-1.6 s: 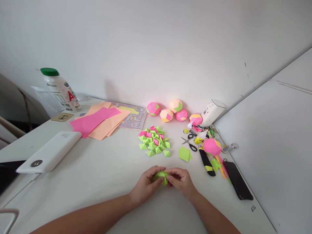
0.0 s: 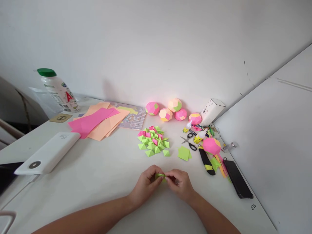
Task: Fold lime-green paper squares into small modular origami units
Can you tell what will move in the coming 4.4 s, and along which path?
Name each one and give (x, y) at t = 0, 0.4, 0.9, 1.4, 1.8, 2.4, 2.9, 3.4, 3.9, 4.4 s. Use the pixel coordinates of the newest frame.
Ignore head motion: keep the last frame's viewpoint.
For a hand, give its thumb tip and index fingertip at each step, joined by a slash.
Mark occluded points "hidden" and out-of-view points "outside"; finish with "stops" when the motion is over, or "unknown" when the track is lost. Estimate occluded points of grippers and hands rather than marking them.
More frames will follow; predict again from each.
lime-green folded origami unit: (161, 176) (161, 177) (163, 180) (164, 186) (165, 184) (165, 171) (164, 175) (163, 178) (162, 177) (161, 175)
left hand: (163, 175)/(164, 177) (164, 176)/(162, 179) (164, 176)/(162, 181) (165, 178)/(157, 185) (164, 175)/(160, 179) (163, 173)/(160, 178) (164, 174)/(161, 172) (165, 177)/(164, 173) (165, 177)/(164, 172) (166, 176)/(165, 178)
right hand: (167, 177)/(163, 178) (165, 177)/(164, 178) (166, 178)/(164, 182) (167, 178)/(168, 183) (168, 176)/(171, 181) (169, 171)/(168, 172) (168, 173)/(167, 170) (167, 175)/(165, 174) (167, 177)/(163, 175) (167, 178)/(162, 177)

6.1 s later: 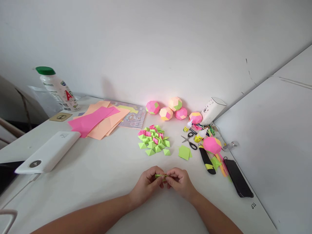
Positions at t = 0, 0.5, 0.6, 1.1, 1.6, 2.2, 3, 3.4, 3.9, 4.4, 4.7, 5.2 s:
lime-green folded origami unit: (161, 175) (161, 177) (161, 178) (166, 179) (171, 165) (171, 168) (168, 167) (168, 169) (166, 167) (166, 167) (166, 170) (167, 172)
left hand: (164, 176)/(164, 180) (165, 176)/(162, 181) (165, 177)/(162, 181) (165, 178)/(157, 183) (162, 169)/(158, 177) (164, 163)/(169, 179) (169, 165)/(167, 168) (168, 164)/(164, 168) (167, 162)/(164, 168) (169, 167)/(165, 171) (168, 163)/(165, 174) (169, 165)/(165, 170)
right hand: (166, 178)/(166, 179) (166, 180)/(167, 183) (166, 181)/(167, 183) (168, 179)/(169, 182) (179, 170)/(176, 171) (179, 172)/(174, 173) (174, 173)/(168, 174) (169, 176)/(168, 168) (170, 175)/(168, 168) (169, 173)/(169, 171) (168, 174)/(168, 174) (170, 178)/(164, 173)

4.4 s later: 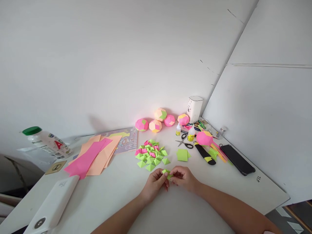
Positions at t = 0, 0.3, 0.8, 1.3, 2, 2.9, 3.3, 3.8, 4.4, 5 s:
left hand: (169, 172)/(167, 178) (166, 170)/(167, 180) (167, 171)/(167, 177) (167, 170)/(168, 177) (170, 174)/(172, 175) (172, 179)/(173, 182) (170, 176)/(169, 182) (172, 178)/(169, 184) (172, 179)/(167, 184) (169, 176)/(165, 181)
right hand: (170, 178)/(171, 177) (171, 180)/(170, 179) (174, 182)/(167, 180) (173, 179)/(168, 182) (172, 180)/(168, 182) (170, 177)/(174, 178) (171, 175)/(175, 178) (171, 178)/(175, 180) (174, 183)/(176, 182) (171, 177)/(174, 177)

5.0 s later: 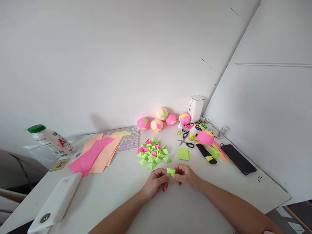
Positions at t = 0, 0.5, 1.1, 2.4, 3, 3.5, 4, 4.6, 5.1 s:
left hand: (170, 174)/(166, 180) (169, 171)/(170, 177) (170, 169)/(172, 174) (172, 179)/(175, 170) (169, 181)/(173, 176) (174, 177)/(172, 178) (170, 173)/(166, 174) (169, 171)/(169, 171) (171, 172)/(170, 172)
right hand: (173, 175)/(176, 175) (174, 172)/(176, 171) (172, 180)/(171, 181) (174, 180)/(170, 168) (176, 181)/(170, 172) (174, 174)/(171, 172) (175, 179)/(169, 176) (173, 177)/(172, 177) (173, 177)/(171, 179)

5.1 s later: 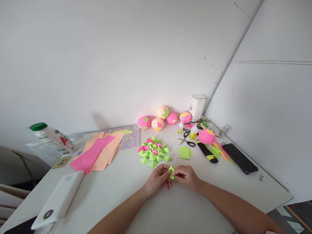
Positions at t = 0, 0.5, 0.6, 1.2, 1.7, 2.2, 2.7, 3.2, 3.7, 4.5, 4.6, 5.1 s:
lime-green folded origami unit: (172, 172) (170, 173) (171, 173) (172, 172) (173, 171) (175, 176) (172, 174) (172, 170) (171, 169) (169, 164) (168, 163) (167, 158)
left hand: (172, 170)/(171, 171) (171, 172)/(171, 169) (171, 171)/(172, 169) (172, 173)/(173, 170) (173, 174)/(173, 169) (174, 180)/(176, 173) (170, 171)/(174, 169) (171, 169)/(170, 171) (169, 168)/(165, 171) (182, 209)/(191, 195) stops
right hand: (174, 175)/(172, 178) (173, 177)/(172, 179) (173, 176)/(172, 179) (174, 175)/(174, 177) (175, 176)/(174, 164) (177, 182)/(170, 169) (175, 177)/(172, 174) (175, 168)/(174, 175) (174, 169)/(174, 170) (172, 162)/(171, 164) (172, 160)/(171, 162) (176, 156)/(174, 157)

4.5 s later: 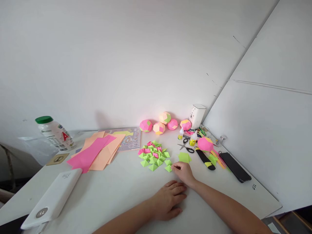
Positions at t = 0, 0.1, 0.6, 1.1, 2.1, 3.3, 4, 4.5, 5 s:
lime-green folded origami unit: (169, 168) (168, 167) (167, 162) stops
right hand: (172, 167)/(170, 169) (172, 165)/(170, 167) (176, 161)/(174, 162) (189, 163)/(183, 159) (188, 163)/(184, 161) (189, 163)/(185, 162) (192, 163)/(186, 162) (187, 167)/(184, 163) (186, 166)/(185, 163)

